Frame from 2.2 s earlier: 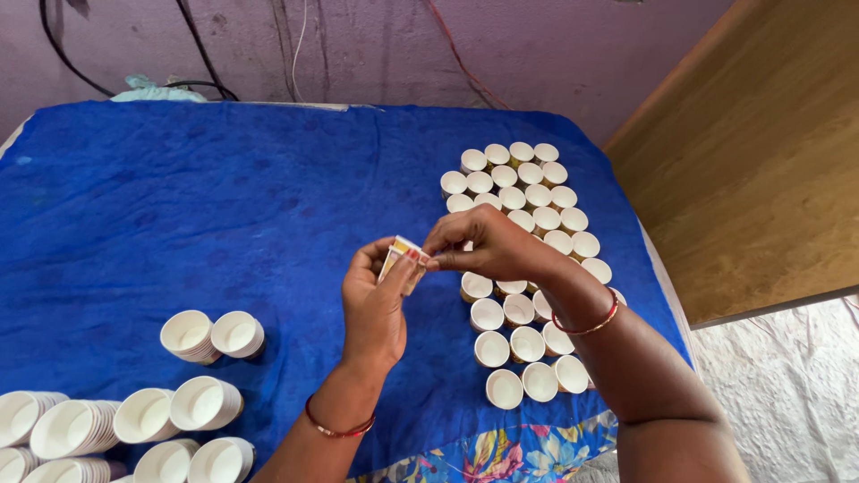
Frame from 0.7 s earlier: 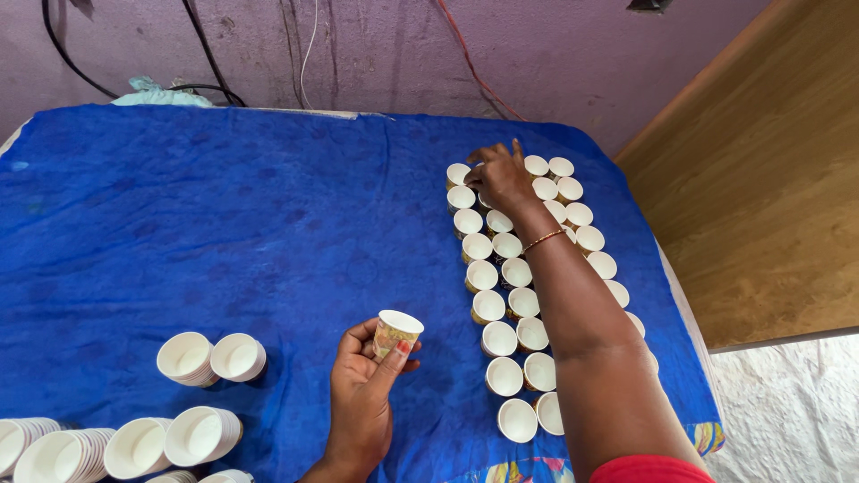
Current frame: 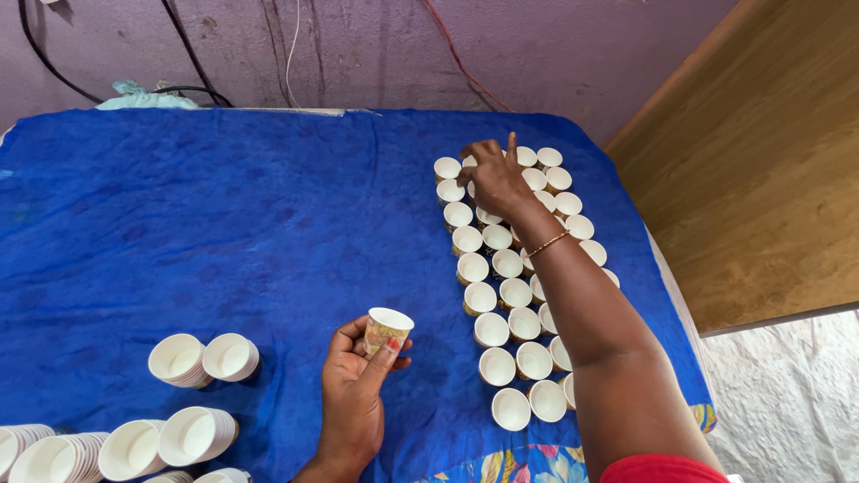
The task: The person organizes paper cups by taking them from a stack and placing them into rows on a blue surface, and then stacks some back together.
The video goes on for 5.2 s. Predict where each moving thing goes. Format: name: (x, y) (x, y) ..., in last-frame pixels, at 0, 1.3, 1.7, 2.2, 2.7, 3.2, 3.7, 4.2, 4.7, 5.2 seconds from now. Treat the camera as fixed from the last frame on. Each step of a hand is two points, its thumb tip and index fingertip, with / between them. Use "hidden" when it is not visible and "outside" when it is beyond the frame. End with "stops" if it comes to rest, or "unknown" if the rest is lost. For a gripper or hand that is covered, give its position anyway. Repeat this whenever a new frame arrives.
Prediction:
patterned paper cup: (387, 333) (385, 338) (393, 354) (422, 379) (459, 407) (422, 371) (458, 302) (463, 292) (438, 270) (437, 260)
left hand: (391, 341)/(379, 319) (389, 351)/(376, 326) (396, 370)/(384, 342) (428, 393)/(411, 366) (466, 432)/(440, 392) (447, 381)/(417, 344) (479, 307)/(446, 280) (483, 296)/(452, 269) (456, 274)/(432, 247) (449, 265)/(436, 240)
right hand: (477, 181)/(460, 187) (562, 185)/(570, 153) (734, 376)/(749, 323) (615, 398)/(609, 366) (486, 443)/(490, 410) (543, 438)/(618, 394) (499, 423)/(521, 373) (498, 417)/(511, 372) (499, 371)/(525, 316) (466, 332)/(480, 288)

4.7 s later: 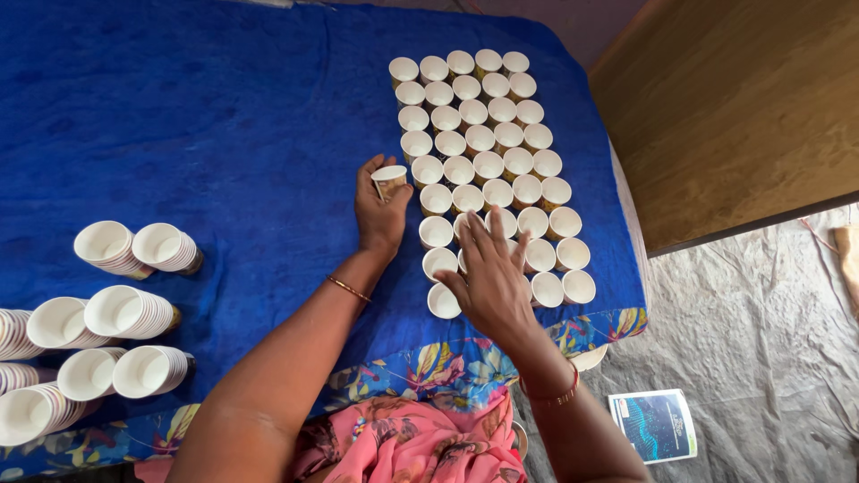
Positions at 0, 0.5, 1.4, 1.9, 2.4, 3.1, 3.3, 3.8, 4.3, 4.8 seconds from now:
patterned paper cup: (389, 181) (390, 172) (387, 173) (383, 176) (386, 179) (394, 182) (387, 181) (369, 186) (365, 192) (365, 194)
left hand: (408, 186)/(384, 158) (401, 176)/(390, 151) (397, 177)/(387, 152) (392, 179)/(383, 155) (396, 181)/(385, 157) (405, 186)/(397, 160) (397, 186)/(386, 160) (378, 189)/(368, 162) (375, 196)/(366, 169) (375, 197)/(367, 171)
right hand: (435, 273)/(466, 224) (409, 238)/(427, 198) (425, 215)/(424, 191) (455, 210)/(418, 190) (465, 211)/(431, 190) (445, 208)/(439, 197) (474, 186)/(474, 165) (552, 172)/(557, 168) (563, 185)/(573, 165) (562, 188)/(572, 171)

